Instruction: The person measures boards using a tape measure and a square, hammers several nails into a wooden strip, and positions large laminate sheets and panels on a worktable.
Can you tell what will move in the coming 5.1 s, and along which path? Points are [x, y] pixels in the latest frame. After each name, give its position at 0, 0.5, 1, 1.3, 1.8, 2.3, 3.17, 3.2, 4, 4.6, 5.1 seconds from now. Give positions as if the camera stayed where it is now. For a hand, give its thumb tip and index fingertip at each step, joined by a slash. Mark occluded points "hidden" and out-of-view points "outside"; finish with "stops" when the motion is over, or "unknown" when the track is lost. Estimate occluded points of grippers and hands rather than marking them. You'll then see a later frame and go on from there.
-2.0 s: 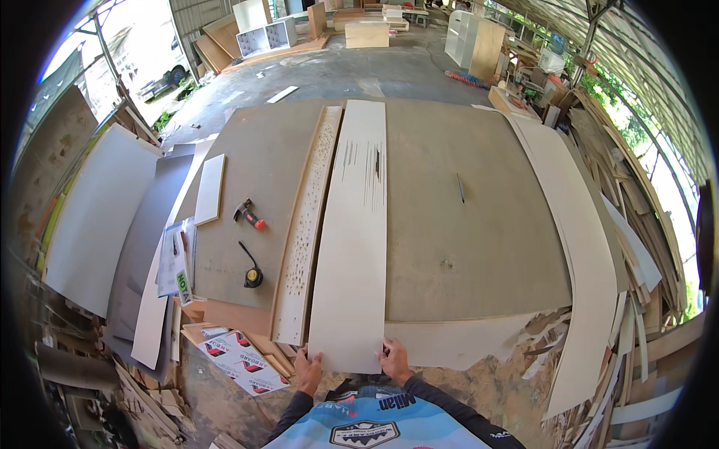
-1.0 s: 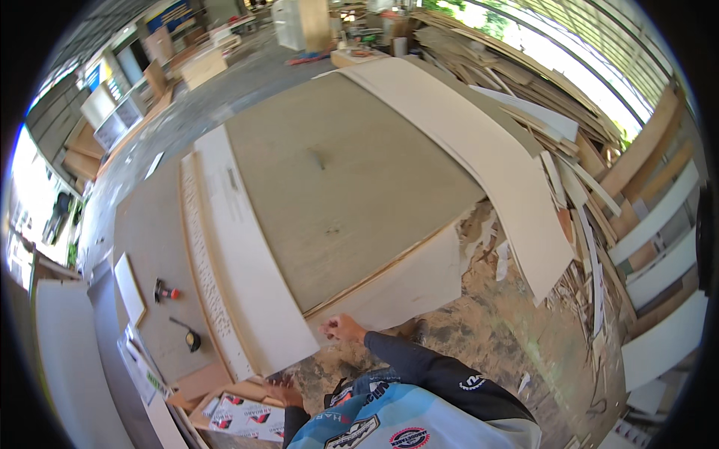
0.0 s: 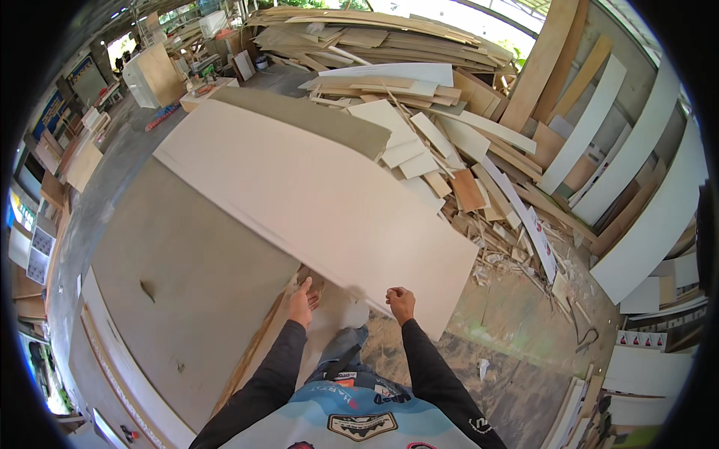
large beige and dark gray laminate sheet: [326, 202] [312, 193] [296, 197] [300, 190] [315, 181] [337, 159] [382, 122] [384, 122] [389, 129] [389, 175] [399, 163]
left hand: [306, 282]/[312, 288] [323, 267]/[321, 272] [327, 276]/[323, 281] [334, 270]/[330, 274] [372, 253]/[369, 255] [359, 241]/[347, 256] [412, 161]/[415, 160] [417, 157]/[420, 156] [413, 183]/[422, 175] [250, 204]/[258, 203] [235, 165]/[242, 167]
right hand: [390, 289]/[388, 291] [375, 184]/[386, 187] [359, 173]/[360, 175] [363, 173]/[368, 177] [400, 166]/[408, 160] [415, 124]/[419, 130] [520, 160]/[520, 165] [524, 172]/[523, 181] [537, 211]/[547, 206] [626, 211]/[636, 199] [614, 105]/[617, 105]

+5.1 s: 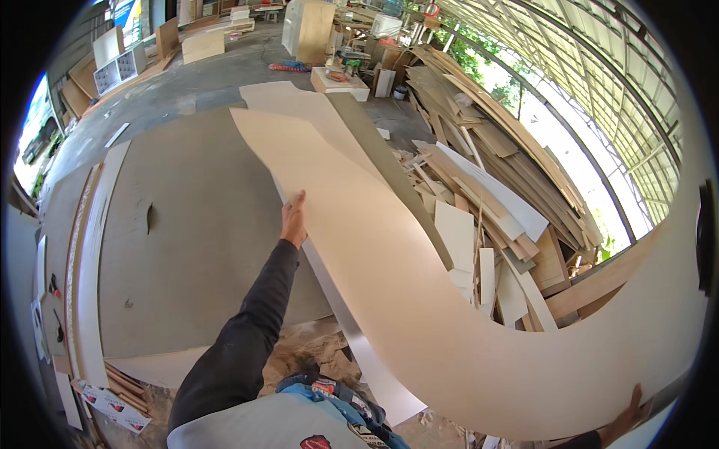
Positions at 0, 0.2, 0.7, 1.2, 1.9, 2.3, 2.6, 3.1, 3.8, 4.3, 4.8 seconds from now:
large beige and dark gray laminate sheet: [438, 342] [450, 351] [343, 320] [297, 333] [284, 298] [266, 324] [261, 325] [237, 310] [214, 306] [205, 297] [203, 287]
left hand: [301, 190]/[306, 194] [268, 183]/[275, 185] [143, 362]/[146, 333] [195, 410]/[190, 405] [203, 388]/[203, 385] [213, 386]/[207, 383] [200, 393]/[201, 391] [153, 390]/[158, 388] [114, 353]/[103, 308] [105, 357]/[102, 306] [97, 350]/[96, 300]
right hand: [642, 387]/[646, 384] [632, 330]/[636, 313] [517, 290]/[502, 278] [460, 327]/[434, 332] [312, 422]/[324, 391] [251, 386]/[278, 366] [261, 380]/[284, 368] [246, 368]/[267, 356] [245, 367]/[266, 365] [240, 359]/[254, 357] [231, 351]/[250, 344]

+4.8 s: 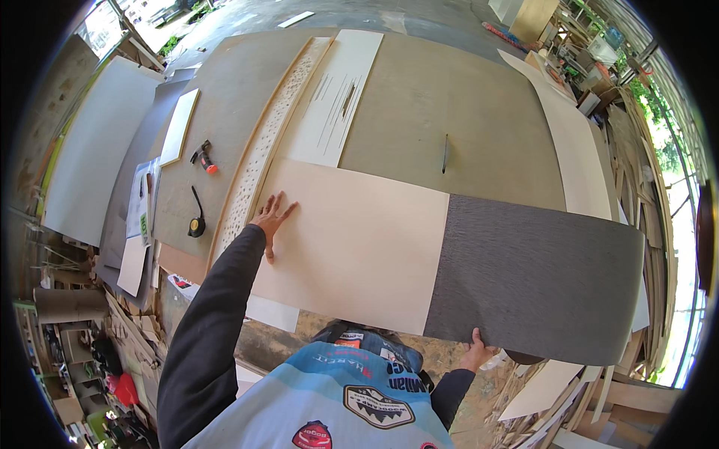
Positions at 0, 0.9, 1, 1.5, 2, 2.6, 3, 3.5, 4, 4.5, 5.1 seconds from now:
large beige and dark gray laminate sheet: [506, 275] [510, 265] [508, 262] [510, 252] [514, 245] [517, 230] [519, 214] [524, 211] [530, 204] [531, 181] [533, 165]
left hand: [267, 262]/[294, 201] [267, 252]/[296, 192] [267, 251]/[296, 192] [271, 241]/[300, 182] [272, 233]/[301, 175] [276, 217]/[305, 161] [282, 204]/[310, 148] [277, 213]/[297, 162] [277, 216]/[295, 156] [283, 194]/[303, 137] [287, 178]/[308, 125]
right hand: [476, 331]/[492, 330] [480, 318]/[487, 321] [479, 316]/[487, 319] [482, 306]/[487, 312] [483, 300]/[488, 306] [485, 283]/[489, 291] [489, 270]/[492, 280] [489, 261]/[491, 271] [490, 254]/[492, 266] [492, 232]/[493, 241] [494, 213]/[497, 224]

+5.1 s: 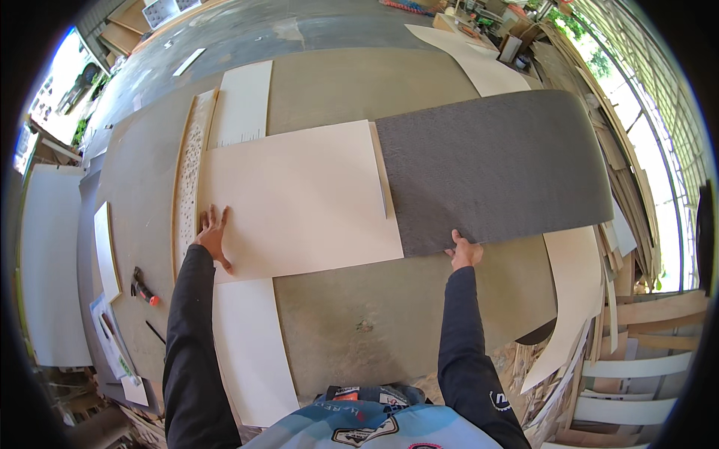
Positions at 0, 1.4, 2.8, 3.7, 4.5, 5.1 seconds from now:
large beige and dark gray laminate sheet: [485, 168] [485, 146] [537, 214] [541, 229] [528, 262] [525, 288]
short beige laminate piece: hidden [298, 164] [264, 173] [124, 205] [126, 220] [126, 220]
left hand: [227, 276]/[222, 207] [221, 237]/[221, 174] [217, 204]/[226, 200] [143, 229]/[148, 224] [448, 343]/[448, 320] [362, 406]/[353, 376]
right hand: [454, 229]/[460, 237] [446, 197]/[452, 205] [539, 282]/[541, 282] [533, 304]/[532, 305] [514, 323]/[512, 325] [541, 311]/[531, 306]

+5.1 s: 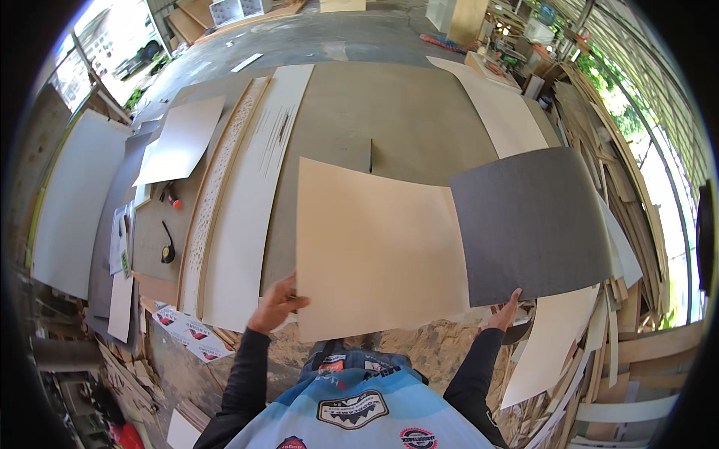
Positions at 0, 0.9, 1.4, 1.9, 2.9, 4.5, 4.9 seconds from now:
large beige and dark gray laminate sheet: [489, 236] [447, 249] [427, 244] [427, 243] [419, 225] [430, 182] [434, 174]
left hand: [310, 301]/[311, 270] [231, 286]/[236, 246] [231, 277]/[242, 224] [230, 267]/[248, 212] [230, 252]/[250, 198] [235, 226]/[252, 183] [240, 238]/[254, 184]
right hand: [519, 289]/[512, 291] [468, 308]/[473, 308] [456, 312]/[462, 310] [452, 310]/[463, 307] [446, 291]/[454, 292] [440, 237]/[448, 241] [440, 234]/[448, 237]

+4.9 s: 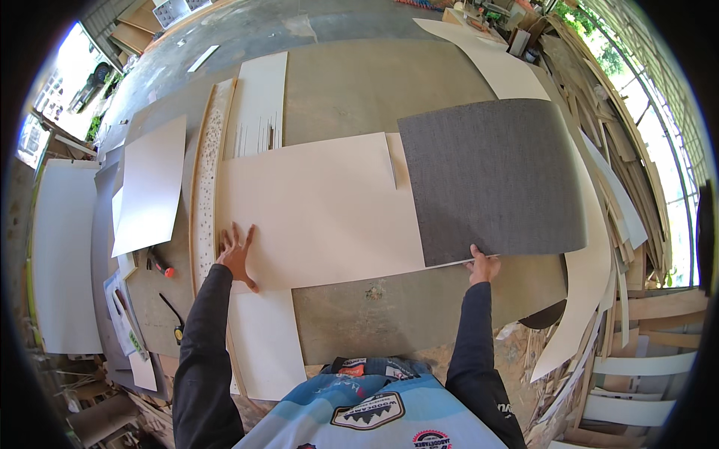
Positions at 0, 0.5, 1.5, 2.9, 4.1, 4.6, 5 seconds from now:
large beige and dark gray laminate sheet: [466, 185] [471, 161] [471, 125] [531, 207] [522, 211] [530, 213] [531, 222]
short beige laminate piece: hidden hidden [312, 137] [308, 141] [157, 147] [132, 189] [147, 197]
left hand: [253, 293]/[250, 225] [249, 266]/[247, 199] [246, 221]/[248, 162] [268, 177]/[278, 185] [147, 199]/[147, 198] [153, 209]/[159, 205] [309, 252]/[320, 249]
right hand: [473, 246]/[480, 246] [467, 219]/[471, 224] [460, 180]/[466, 188] [517, 270]/[522, 273] [515, 279]/[516, 279] [510, 277]/[513, 277] [515, 289]/[517, 291]

